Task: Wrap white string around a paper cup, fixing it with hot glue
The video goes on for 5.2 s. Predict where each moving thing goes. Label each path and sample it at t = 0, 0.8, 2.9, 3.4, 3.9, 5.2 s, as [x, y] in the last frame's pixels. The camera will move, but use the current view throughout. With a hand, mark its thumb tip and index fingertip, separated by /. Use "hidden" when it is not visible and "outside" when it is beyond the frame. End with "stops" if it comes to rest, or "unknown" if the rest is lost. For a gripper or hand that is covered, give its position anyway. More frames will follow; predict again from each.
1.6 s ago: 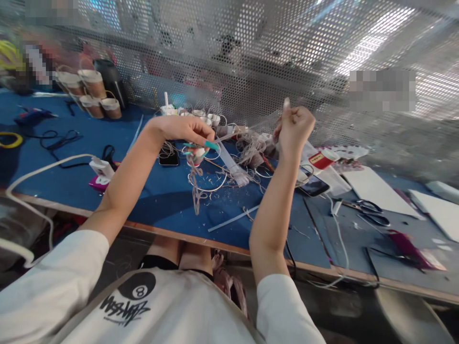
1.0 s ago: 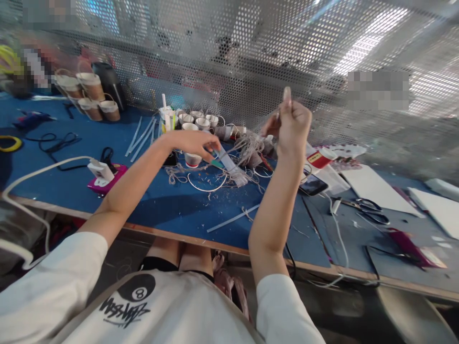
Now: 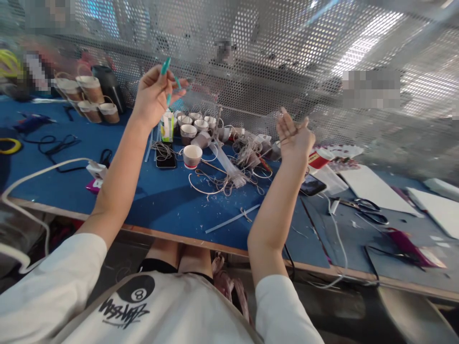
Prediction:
tangled off-white string: [162, 139] [164, 144] [200, 147] [199, 135] [194, 122] [214, 117]
left hand: [173, 71]/[169, 81] [195, 132]/[191, 131] [218, 107]/[203, 131] [202, 94]/[192, 112] unknown
right hand: [308, 118]/[298, 126] [342, 107]/[330, 115] [210, 120]/[220, 141] [256, 94]/[242, 120] [271, 90]/[255, 119] [242, 97]/[223, 124]

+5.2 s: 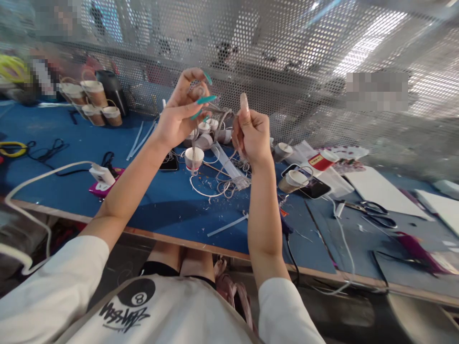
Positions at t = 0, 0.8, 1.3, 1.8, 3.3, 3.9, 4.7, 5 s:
tangled off-white string: [215, 119] [216, 141] [212, 133] [217, 139] [221, 151] [208, 162] [214, 158] [211, 145]
left hand: [205, 95]/[201, 80] [218, 113]/[218, 121] [216, 112]/[215, 111] [192, 97]/[193, 71] [228, 143]/[228, 109] [216, 135]/[215, 120] [228, 150]/[233, 114] [202, 126]/[214, 89]
right hand: [243, 99]/[225, 126] [233, 105]/[227, 133] [239, 108]/[226, 128] [245, 106]/[235, 128] [255, 89]/[249, 128] [239, 90]/[241, 135] [259, 81]/[254, 125] [252, 84]/[246, 125]

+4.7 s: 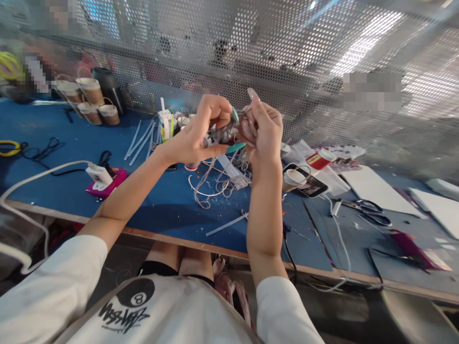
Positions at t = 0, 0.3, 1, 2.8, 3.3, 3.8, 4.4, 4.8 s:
tangled off-white string: [214, 158] [211, 144] [204, 141] [210, 154] [211, 143] [203, 134] [202, 134] [199, 128]
left hand: [228, 150]/[233, 114] [201, 125]/[214, 88] [209, 107]/[213, 74] [224, 135]/[230, 82] [220, 153]/[211, 75] unknown
right hand: [259, 80]/[254, 125] [252, 83]/[246, 124] [237, 96]/[233, 127] [242, 103]/[229, 128] [246, 101]/[231, 128] [222, 104]/[228, 131] [220, 129]/[227, 131] [242, 105]/[232, 130]

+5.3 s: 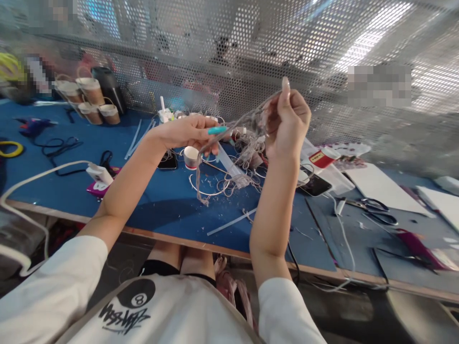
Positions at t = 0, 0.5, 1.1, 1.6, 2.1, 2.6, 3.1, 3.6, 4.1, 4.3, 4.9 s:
tangled off-white string: [204, 153] [175, 142] [165, 140] [162, 139] [163, 144] [193, 171] [227, 141] [231, 134] [232, 133] [230, 129] [223, 146]
left hand: [223, 134]/[225, 141] [195, 129]/[191, 139] [180, 105]/[175, 113] [171, 96]/[162, 106] [172, 121]/[169, 128] [178, 132]/[186, 130] [223, 151]/[236, 130] [226, 135]/[232, 118] [233, 141]/[225, 125] [228, 130]/[222, 100] [230, 150]/[236, 109]
right hand: [283, 77]/[273, 105] [284, 100]/[280, 116] [303, 95]/[295, 116] [303, 97]/[308, 110] [316, 90]/[318, 96] [275, 82]/[272, 101] [308, 81]/[294, 91] [307, 89]/[288, 100] [300, 83]/[282, 93] [309, 83]/[299, 93] [303, 82]/[278, 95]

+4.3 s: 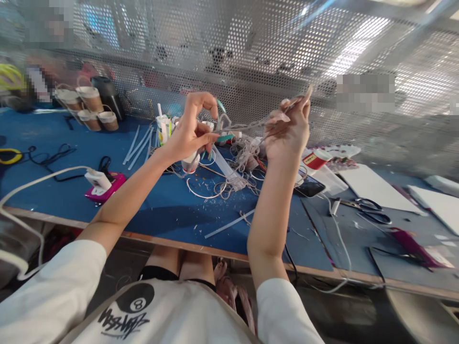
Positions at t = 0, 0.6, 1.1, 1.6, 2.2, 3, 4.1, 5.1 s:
tangled off-white string: [224, 134] [218, 150] [189, 150] [178, 130] [175, 131] [213, 159] [208, 146] [195, 171]
left hand: [222, 134]/[216, 107] [224, 153]/[229, 115] [213, 147]/[217, 126] [181, 105]/[186, 90] [190, 99]/[186, 92] [225, 130]/[221, 136] [216, 103]/[202, 128] [209, 155]/[212, 157]
right hand: [295, 91]/[286, 100] [289, 91]/[268, 102] [310, 93]/[300, 110] [285, 88]/[274, 112] [217, 123]/[231, 118] [218, 104]/[221, 108] [229, 109]/[244, 102] [241, 147]/[247, 142]

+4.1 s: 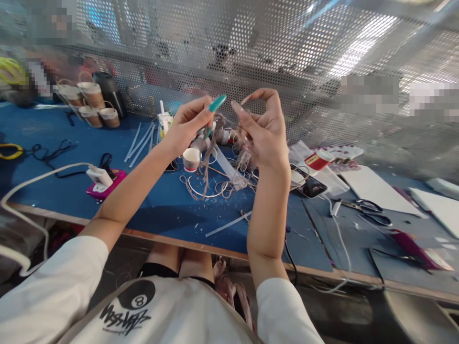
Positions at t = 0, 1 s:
tangled off-white string: [211, 145] [196, 170]
left hand: [220, 101]/[206, 126] [211, 154]/[214, 156]
right hand: [234, 107]/[249, 101] [244, 147]/[250, 141]

